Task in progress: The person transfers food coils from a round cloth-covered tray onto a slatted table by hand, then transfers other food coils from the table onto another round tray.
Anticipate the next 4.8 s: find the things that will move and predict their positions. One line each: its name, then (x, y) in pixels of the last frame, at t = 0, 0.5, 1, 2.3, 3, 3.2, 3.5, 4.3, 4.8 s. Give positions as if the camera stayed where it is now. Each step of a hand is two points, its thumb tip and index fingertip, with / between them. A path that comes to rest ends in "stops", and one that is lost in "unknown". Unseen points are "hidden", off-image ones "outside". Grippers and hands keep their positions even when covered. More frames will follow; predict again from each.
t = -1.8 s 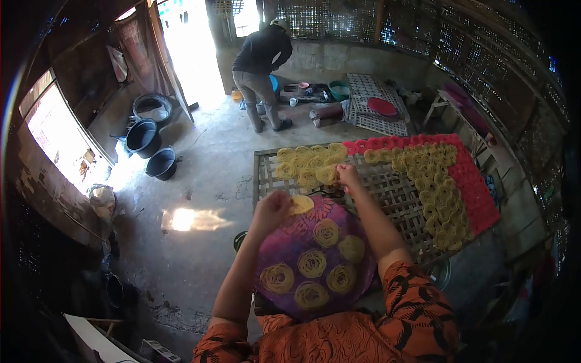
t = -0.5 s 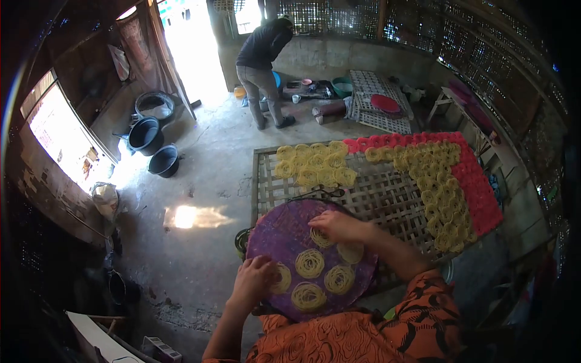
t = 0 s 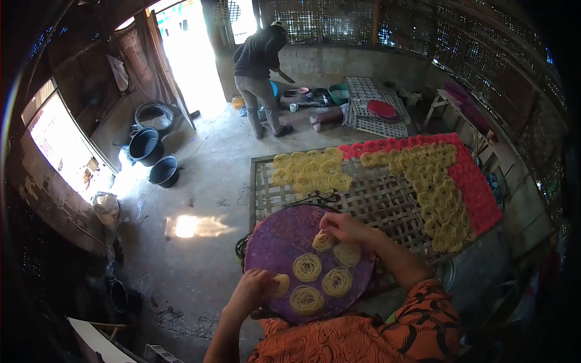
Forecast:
yellow food coil: (323, 240) (368, 170) hidden hidden hidden hidden hidden hidden hidden
yellow food coil: (280, 285) (238, 284) (273, 257) (360, 181) hidden hidden hidden hidden hidden
yellow food coil: (347, 253) (347, 253) (347, 253) (353, 257) (371, 173) (376, 172) hidden hidden hidden
yellow food coil: (307, 268) (307, 268) (307, 268) (311, 267) (304, 255) (313, 243) (373, 186) hidden hidden
yellow food coil: (337, 282) (337, 282) (337, 282) (337, 282) (337, 282) (337, 282) (337, 282) (339, 282) (381, 213)
left hand: (273, 284)/(272, 278) (231, 278)/(234, 273) (266, 251)/(270, 246) (308, 264)/(304, 258) (300, 250)/(301, 248) (309, 238)/(312, 234) (305, 246)/(305, 233) (313, 291)/(309, 284) (311, 298)/(310, 294)
right hand: (326, 232)/(324, 229) (367, 161)/(364, 160) (320, 188)/(317, 183) (352, 250)/(350, 244) (378, 169)/(378, 164) (347, 202)/(338, 196) (377, 181)/(375, 177) (345, 276)/(339, 271) (390, 205)/(386, 202)

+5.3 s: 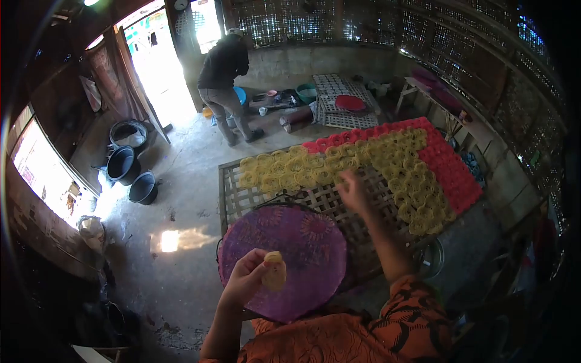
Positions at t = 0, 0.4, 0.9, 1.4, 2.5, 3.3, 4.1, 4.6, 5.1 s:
purple cloth-covered round tray: (283, 261) (283, 261) (283, 262) (290, 261) (458, 217) hidden hidden hidden hidden
yellow food coil: (273, 270) (347, 196) (361, 169) hidden hidden hidden hidden hidden hidden
small orange plastic cup: hidden hidden hidden hidden (332, 263) (332, 265) (326, 254) (290, 262) (253, 267)
small blue plastic cup: hidden hidden hidden hidden (272, 217) hidden (324, 268) hidden hidden
small green plastic cup: hidden hidden hidden hidden (264, 301) (264, 301) (264, 301) (267, 304) (241, 297)
left hand: (269, 262)/(274, 259) (282, 270)/(280, 250) (246, 283)/(242, 266) (227, 267)/(219, 256) (238, 227)/(233, 210) (319, 254)/(329, 245) (331, 272)/(341, 259) (258, 312)/(266, 301) (273, 318)/(273, 295)
right hand: (337, 187)/(337, 176) (351, 190)/(350, 186) (354, 179)/(358, 172) (329, 219)/(335, 217) (486, 275)/(480, 259) unknown

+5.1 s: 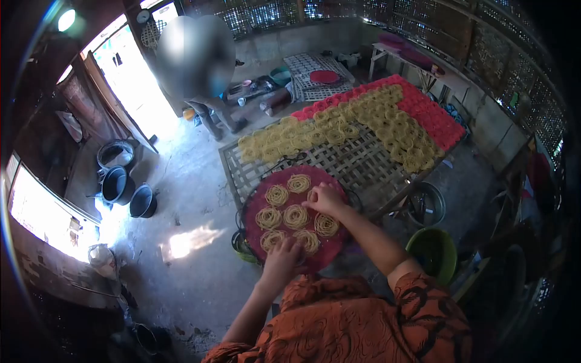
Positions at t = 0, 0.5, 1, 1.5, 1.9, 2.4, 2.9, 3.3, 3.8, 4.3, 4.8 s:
yellow food coil: (318, 196) (325, 194) (318, 144) (313, 145) hidden hidden hidden hidden hidden hidden hidden
yellow food coil: (299, 183) (299, 183) (299, 183) (294, 182) (302, 171) (334, 147) (327, 146) hidden hidden hidden hidden
yellow food coil: (277, 195) (277, 195) (277, 195) (277, 195) (277, 195) (277, 195) (274, 190) (296, 158) (351, 144) (342, 141) (342, 141)
yellow food coil: (269, 218) (269, 218) (269, 218) (269, 218) (269, 218) (269, 218) (269, 218) (269, 218) (269, 218) (260, 211) (298, 173)
small orange plastic cup: (276, 222) (244, 234) (212, 253) (242, 243) (244, 240) (236, 235) (254, 239) (256, 241) (251, 238) (253, 239) (256, 241)
small blue plastic cup: hidden hidden (216, 252) (246, 241) (249, 240) (242, 235) hidden hidden hidden hidden hidden
small green plastic cup: (269, 259) (246, 259) (225, 258) (255, 246) (258, 244) (250, 240) hidden hidden hidden hidden hidden
left hand: (305, 266)/(301, 243) (256, 241)/(241, 221) (228, 255)/(207, 240) (258, 243)/(240, 230) (262, 245)/(245, 230) (254, 241)/(236, 224) (265, 241)/(253, 222) (266, 242)/(253, 226) stops
right hand: (304, 205)/(315, 198) (327, 182)/(328, 185) (327, 138)/(328, 134) (293, 193)/(293, 186) (310, 162)/(308, 163) (340, 140)/(341, 136) (275, 202)/(274, 199) (308, 148)/(304, 149) (357, 141)/(359, 135) (261, 221)/(264, 213) (310, 162)/(310, 162)

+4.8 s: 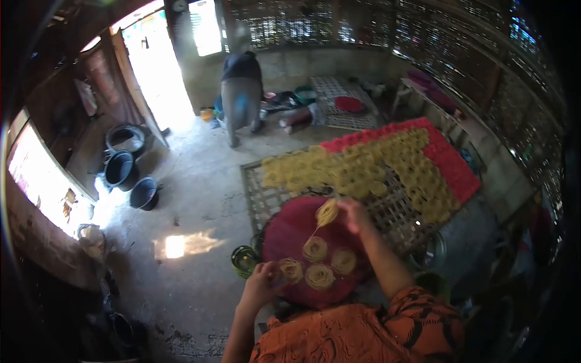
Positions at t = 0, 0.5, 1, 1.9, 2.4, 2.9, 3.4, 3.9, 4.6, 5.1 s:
yellow food coil: (327, 212) (374, 200) (373, 202) hidden hidden hidden hidden hidden hidden hidden
yellow food coil: (315, 249) (315, 249) (312, 248) (403, 196) hidden hidden hidden hidden hidden hidden
yellow food coil: (343, 261) (343, 261) (343, 261) (343, 261) (347, 258) (343, 256) (342, 251) (402, 175) hidden hidden
small orange plastic cup: (272, 275) (272, 275) (272, 275) (271, 274) (272, 273) (272, 274) (271, 272) (271, 269) (267, 267) (260, 265)
small blue plastic cup: hidden hidden hidden hidden (276, 277) (276, 276) (276, 274) (276, 272) (272, 271) (266, 264)
left hand: (286, 284)/(275, 263) (286, 284)/(276, 264) (285, 284)/(275, 264) (286, 284)/(276, 264) (285, 284)/(275, 263) (286, 283)/(276, 263) (286, 281)/(276, 261) (287, 279)/(275, 260) (283, 275)/(271, 258) (276, 265)/(262, 252)
right hand: (340, 203)/(339, 203) (382, 196)/(382, 192) (307, 261)/(316, 251) (404, 193)/(404, 191) (352, 253)/(353, 245) (344, 271)/(343, 263) (344, 261)/(346, 256) (404, 170)/(408, 166) (308, 257)/(306, 248) (291, 281)/(285, 275)

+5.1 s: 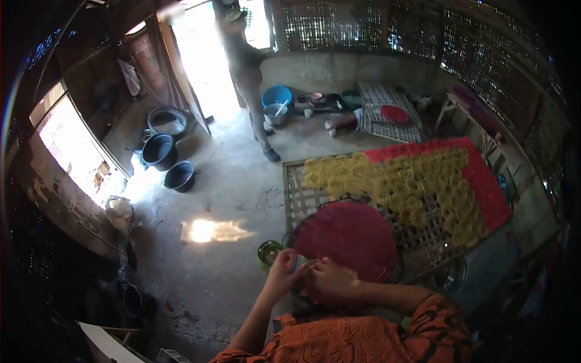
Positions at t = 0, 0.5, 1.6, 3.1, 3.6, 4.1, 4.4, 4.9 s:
red cloth-covered round tray: (345, 250) (345, 250) (345, 250) (345, 250) (345, 255) (334, 257) (310, 254) (233, 331)
yellow food coil: (310, 266) (383, 224) hidden hidden hidden hidden hidden hidden
small orange plastic cup: (290, 263) (291, 261) (319, 260) (322, 264) (323, 268) (304, 266) (270, 280) (270, 280)
left hand: (305, 265)/(294, 251) (307, 264)/(293, 252) (329, 266)/(328, 247) (329, 268)/(329, 250) (330, 276)/(331, 250) (317, 282)/(308, 252) (254, 283)/(216, 269) outside
right hand: (316, 284)/(311, 277) (392, 220)/(387, 218) (415, 217)/(416, 209) (425, 231)/(427, 226) (394, 251)/(395, 246) (386, 261)/(380, 251) (372, 251)/(361, 244) (281, 294)/(267, 297)

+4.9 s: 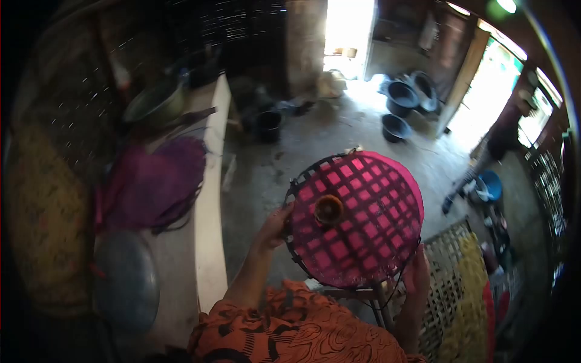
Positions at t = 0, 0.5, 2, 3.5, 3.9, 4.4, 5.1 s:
red cloth-covered round tray: (356, 220) (171, 173) hidden hidden hidden hidden hidden
left hand: (292, 204)/(302, 205) (156, 214)/(159, 204) (413, 290)/(424, 273) stops
right hand: (422, 247)/(409, 238) (398, 237)/(387, 231) (419, 349)/(433, 347) stops

